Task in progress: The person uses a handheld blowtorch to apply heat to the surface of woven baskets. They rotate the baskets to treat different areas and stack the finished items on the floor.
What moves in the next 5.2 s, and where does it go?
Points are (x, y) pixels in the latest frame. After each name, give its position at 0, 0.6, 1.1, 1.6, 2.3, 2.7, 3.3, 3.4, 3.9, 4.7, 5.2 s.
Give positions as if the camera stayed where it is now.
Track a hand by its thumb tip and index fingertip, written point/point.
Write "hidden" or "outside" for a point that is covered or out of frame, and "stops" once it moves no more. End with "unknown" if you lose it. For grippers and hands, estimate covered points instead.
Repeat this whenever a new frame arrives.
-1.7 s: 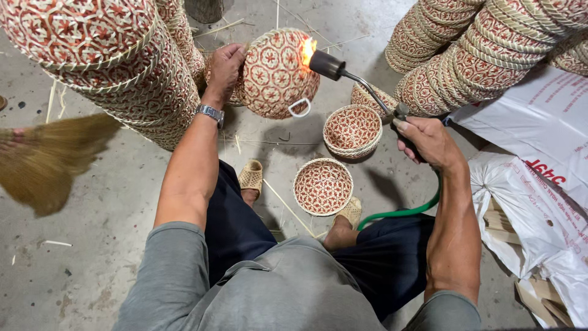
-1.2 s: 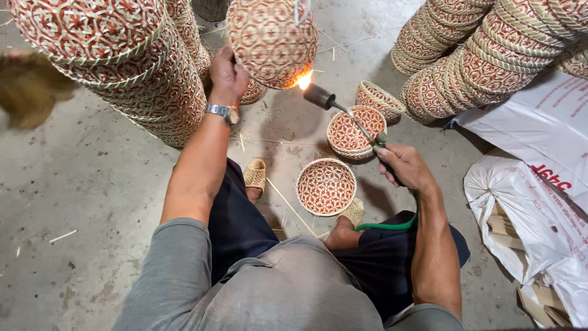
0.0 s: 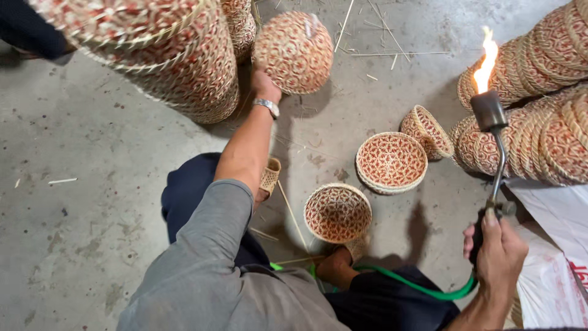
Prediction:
blowtorch with green hose: (499, 175) (483, 161) (474, 156) (473, 156) (473, 158) (493, 184) (421, 200) (401, 199) (366, 170) (397, 159) (419, 166)
red-patterned woven dome basket with white handle: (293, 52) (274, 50) stops
red-patterned woven dome basket with white handle: (337, 213) (337, 213) (337, 213) (337, 213) (337, 213) (331, 219) (348, 114) (359, 108) (350, 85) (334, 84) (336, 75)
left hand: (262, 56)/(266, 51) (246, 64)/(246, 57) (294, 63)/(261, 41) (306, 46)/(280, 17) (327, 111)/(319, 99) (317, 204)/(321, 191) (318, 136)/(312, 121) (323, 130)/(321, 114) (306, 105)/(307, 74) (292, 97)/(293, 63) (288, 94)/(288, 55)
right hand: (490, 213)/(475, 223) (480, 204)/(468, 212) (472, 199)/(463, 204) (471, 198)/(462, 204) (469, 196)/(457, 209) (483, 224)/(468, 239) (426, 245)/(423, 242) (408, 235)/(409, 229) (372, 208)/(381, 208) (396, 200)/(402, 203) (412, 207)/(413, 219)

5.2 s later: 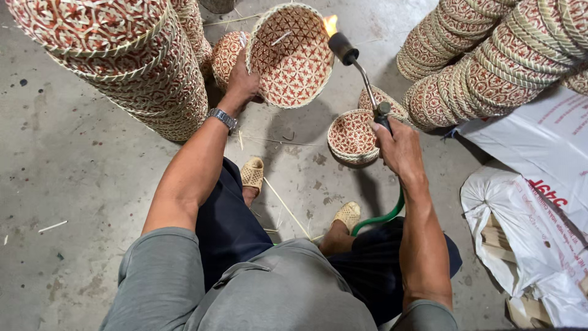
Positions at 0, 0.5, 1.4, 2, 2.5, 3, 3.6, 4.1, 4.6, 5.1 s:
blowtorch with green hose: (369, 89) (361, 95) (422, 66) (378, 102) (347, 108) (357, 97) (334, 106) (331, 111) (340, 114) (365, 101)
red-patterned woven dome basket with white handle: (290, 55) (289, 45) (349, 98) (325, 103) (313, 87) (302, 82) (312, 70) (300, 50) (285, 38) (283, 40)
left hand: (254, 77)/(246, 45) (258, 71)/(253, 46) (305, 90)/(283, 68) (290, 98)/(294, 88) (279, 90)/(279, 83) (271, 86)/(260, 65) (275, 81)/(272, 68) (267, 71)/(253, 51) (261, 66)/(238, 52) (258, 70)/(241, 56)
right hand: (374, 123)/(379, 137) (363, 128)/(366, 139) (389, 108)/(399, 119) (382, 144)/(381, 148) (351, 142)/(358, 143) (368, 130)/(372, 140) (342, 132)/(353, 140) (345, 141)/(358, 150) (353, 152)/(359, 157) (370, 138)/(377, 151)

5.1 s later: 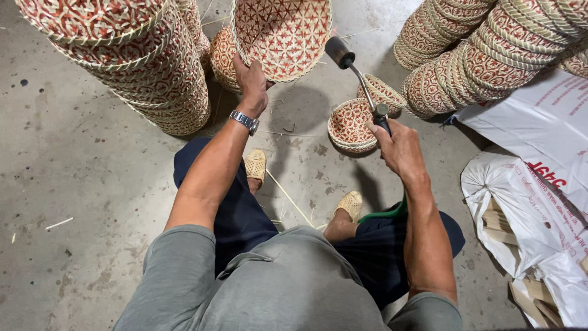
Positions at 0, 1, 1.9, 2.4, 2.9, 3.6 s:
blowtorch with green hose: (366, 89) (388, 101) (388, 104) (383, 115) (374, 112) (421, 97)
red-patterned woven dome basket with white handle: (281, 32) (297, 56) (291, 76) (290, 83) (294, 76) (305, 94)
left hand: (257, 63)/(240, 51) (261, 52)/(257, 52) (264, 46)/(260, 45) (277, 51)/(287, 35) (289, 68)/(285, 50) (297, 80)/(301, 82)
right hand: (371, 126)/(379, 140) (394, 131)/(399, 149) (400, 137)/(403, 155) (406, 148)/(409, 164) (388, 142)/(393, 158) (421, 137)/(417, 150)

